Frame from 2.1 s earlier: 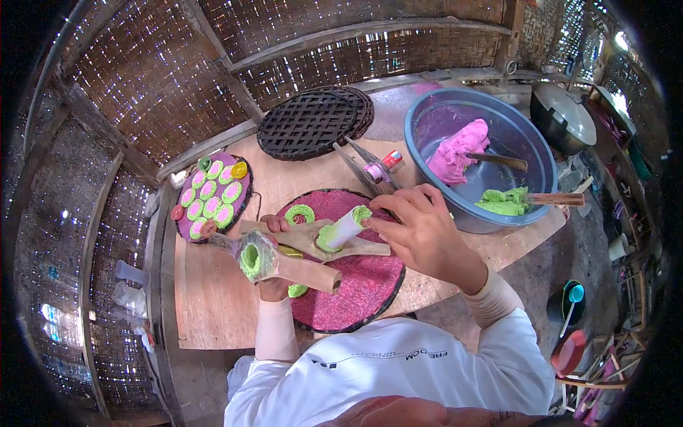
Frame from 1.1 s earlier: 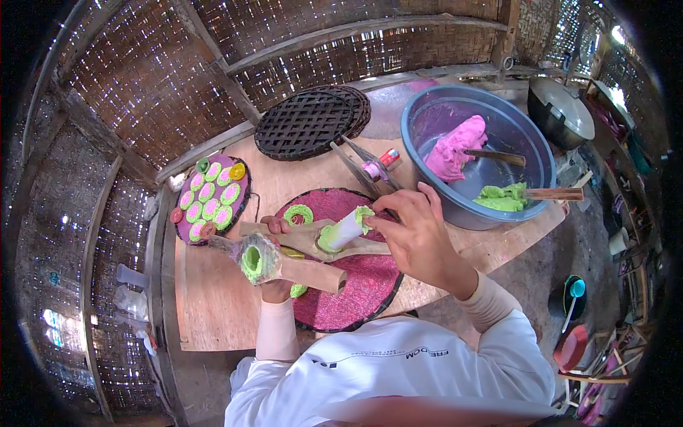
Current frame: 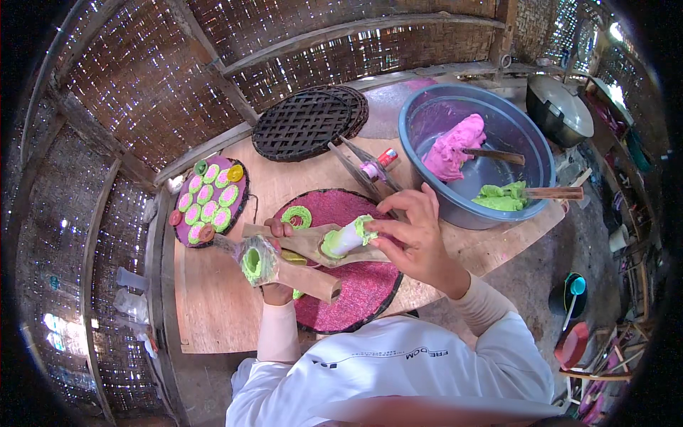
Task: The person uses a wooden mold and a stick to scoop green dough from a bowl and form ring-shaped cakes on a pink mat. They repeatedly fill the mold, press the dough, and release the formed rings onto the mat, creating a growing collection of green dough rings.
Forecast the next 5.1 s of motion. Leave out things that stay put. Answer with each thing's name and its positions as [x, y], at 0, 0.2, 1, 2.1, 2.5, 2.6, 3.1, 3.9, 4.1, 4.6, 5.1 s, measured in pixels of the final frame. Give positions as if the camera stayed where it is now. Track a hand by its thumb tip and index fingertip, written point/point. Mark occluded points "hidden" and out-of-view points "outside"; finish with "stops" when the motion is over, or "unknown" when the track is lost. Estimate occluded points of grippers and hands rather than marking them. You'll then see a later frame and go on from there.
wooden dough press with brass barrel: [267, 266] [266, 266] [263, 267] [221, 270] [233, 268] [244, 259] [350, 189] [327, 176] [343, 174] [319, 181] [294, 174]
wooden plunger with white piston: [330, 244] [329, 244] [326, 246] [288, 236] [285, 225] [288, 211] [363, 153] [347, 138] [375, 134] [332, 133] [303, 130]
wooden spatula for green dough: [543, 193] [543, 193] [543, 193] [543, 193] [543, 193] [557, 194] [511, 192] [402, 208] [353, 173] [391, 206] [480, 189]
left hand: [276, 247]/[270, 237] [276, 247]/[270, 240] [259, 246]/[267, 256] [214, 251]/[206, 217] [219, 239]/[209, 221] [227, 236]/[214, 216] [380, 183]/[353, 162] [352, 170]/[334, 155] [372, 171]/[340, 153] [348, 167]/[303, 159] [322, 160]/[295, 154]
right hand: [378, 243]/[378, 231] [379, 247]/[381, 230] [379, 235]/[378, 221] [493, 185]/[495, 186] [511, 181]/[512, 179] [526, 187]/[528, 187] [539, 207]/[530, 193] [451, 230]/[442, 187] [397, 232]/[396, 192] [439, 238]/[435, 207] [515, 214]/[504, 192]

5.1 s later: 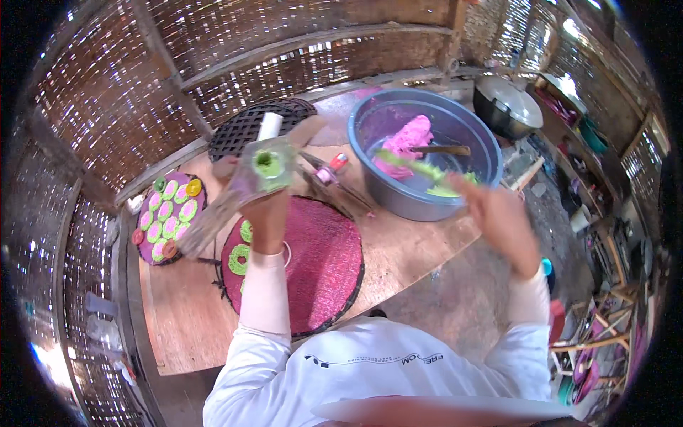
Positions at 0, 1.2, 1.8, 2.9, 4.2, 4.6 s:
wooden dough press with brass barrel: [259, 174] [197, 202] [195, 236] [269, 285] [258, 248] [268, 235]
wooden plunger with white piston: [268, 132] [263, 191] [284, 251] [261, 259] [268, 230] [279, 219]
wooden spatula for green dough: [432, 173] [496, 184] stops
left hand: [285, 161]/[260, 155] [203, 218]/[194, 201] [208, 245]/[202, 218] [293, 293]/[284, 263] [203, 209]/[208, 214] [217, 199]/[221, 209]
right hand: [470, 199]/[458, 180] [444, 215]/[441, 201] [318, 205]/[270, 241] [281, 304]/[267, 243] [299, 229]/[321, 252] [307, 219]/[339, 235]

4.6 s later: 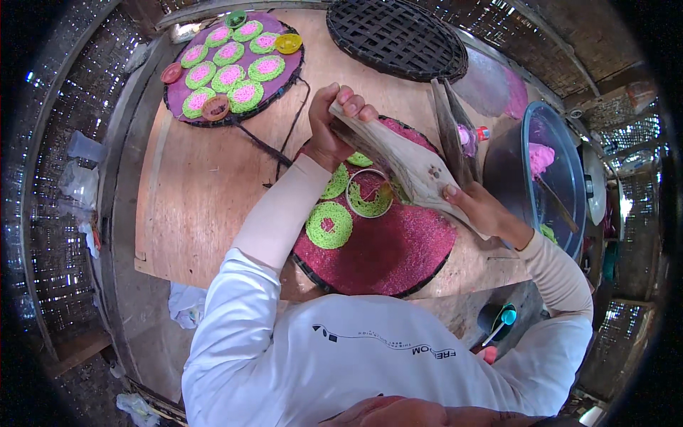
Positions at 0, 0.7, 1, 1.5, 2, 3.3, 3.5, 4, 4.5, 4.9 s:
wooden dough press with brass barrel: [386, 176] [377, 181] [407, 153] [274, 170] [245, 205] [357, 264] [367, 266] [356, 254] [377, 240] [415, 225]
wooden plunger with white piston: [414, 168] [401, 173] [428, 138] [288, 132] [250, 167] [379, 257] [392, 258] [381, 245] [405, 239] [440, 220]
white ring mold: [369, 193] [369, 193] [369, 193] [369, 194] [360, 264] stops
left hand: [333, 85]/[336, 103] [317, 86]/[328, 103] [391, 153]/[406, 109] [304, 172]/[293, 142] [273, 200]/[256, 171] [295, 162]/[296, 189] [311, 166]/[308, 191] [291, 151]/[295, 177] [375, 232]/[371, 218] [360, 249]/[368, 242]
right hand: [443, 188]/[452, 218] [431, 193]/[441, 220] [456, 184]/[441, 205] [368, 220]/[381, 167] [365, 279]/[383, 226] [400, 276]/[411, 295] [411, 278]/[429, 297] [399, 272]/[422, 273] [418, 277]/[420, 273] [443, 263]/[438, 270]

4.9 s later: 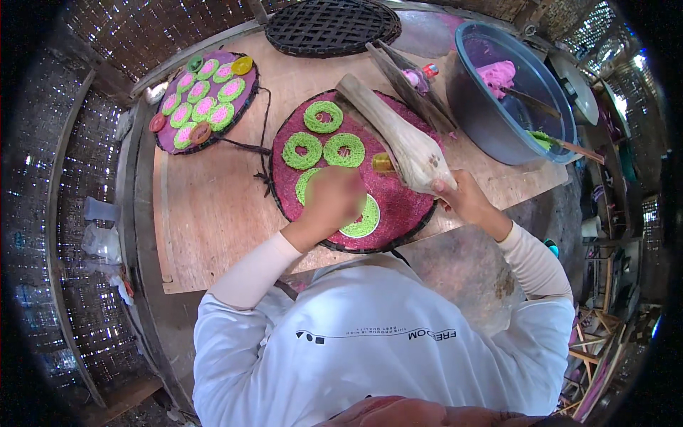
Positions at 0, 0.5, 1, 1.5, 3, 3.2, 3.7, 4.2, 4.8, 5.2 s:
wooden dough press with brass barrel: [391, 160] [362, 161] [328, 171] [260, 197] [287, 210] [298, 223] [325, 243] [327, 236] [329, 237] [305, 196]
wooden plunger with white piston: [411, 147] [384, 147] [388, 169] [497, 200] [461, 154] [460, 156] [457, 159] [454, 158] [453, 158] [387, 123]
left hand: [354, 204]/[359, 196] [368, 188]/[360, 146] [360, 200]/[370, 151] [290, 234]/[293, 200] [304, 193]/[307, 166] [317, 212]/[320, 184] [349, 252]/[349, 219] [350, 246]/[347, 200] [352, 245]/[351, 199] [320, 190]/[312, 158]
right hand: [429, 183]/[434, 197] [408, 186]/[411, 197] [363, 51]/[364, 37] [510, 154]/[527, 115] [513, 98]/[524, 83] [514, 101]/[524, 85] [507, 101]/[515, 91] [500, 100]/[511, 89] [505, 102]/[518, 93] [456, 93]/[458, 91]

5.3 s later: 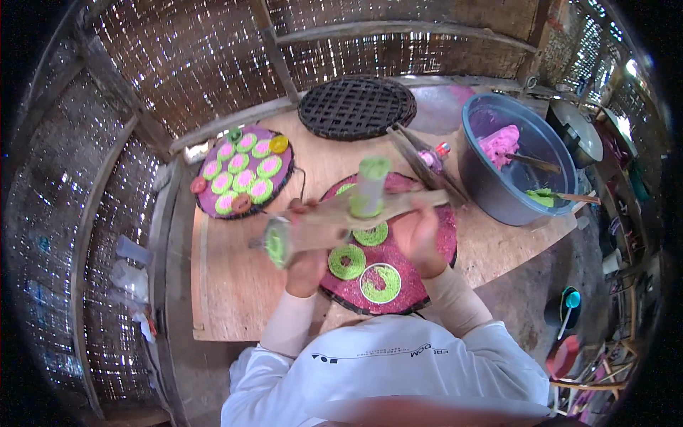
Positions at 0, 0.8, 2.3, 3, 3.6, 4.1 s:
wooden dough press with brass barrel: [290, 239] [272, 255] [268, 253] [353, 219] [411, 204] [409, 183]
wooden plunger with white piston: [367, 207] [333, 220] [343, 229] [402, 172] [428, 159] [420, 150]
wooden spatula for green dough: [571, 197] [571, 197] [571, 197] [581, 202] [559, 180] [525, 145]
left hand: [303, 246]/[299, 216] [270, 250]/[272, 236] [271, 236]/[269, 216] [347, 204]/[332, 181] [416, 180]/[382, 159] [418, 170]/[384, 152]
right hand: [417, 199]/[416, 189] [379, 223]/[375, 202] [493, 239]/[489, 243] [557, 191]/[557, 193] [555, 186]/[555, 183] [539, 149]/[535, 148]

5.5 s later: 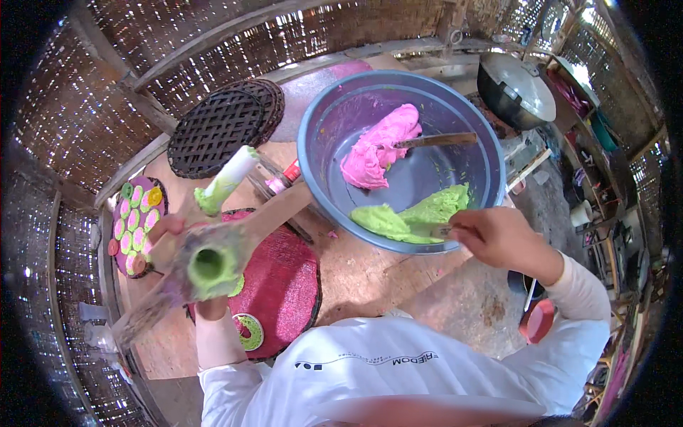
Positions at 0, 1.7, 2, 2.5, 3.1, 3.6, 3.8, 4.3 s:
wooden dough press with brass barrel: [216, 259] [157, 251] [156, 294] [196, 313] [214, 304] [212, 327] [222, 322] [207, 329]
wooden plunger with white piston: [213, 200] [224, 269] [256, 332] [248, 291] [220, 279] [213, 311] [225, 307] [214, 320]
wooden spatula for green dough: [427, 228] [446, 221] [475, 231] stops
left hand: [208, 237]/[179, 229] [174, 253]/[159, 230] [165, 291]/[169, 265] [235, 325]/[214, 304] [235, 324]/[217, 291] [136, 287]/[140, 278] [152, 281]/[160, 283] [144, 293]/[150, 289]
right hand: [459, 233]/[460, 231] [462, 227]/[467, 210] [285, 285]/[237, 336] [253, 325]/[236, 247] [259, 327]/[262, 318] [265, 314]/[287, 325] [275, 314]/[293, 318] [255, 329]/[286, 330]

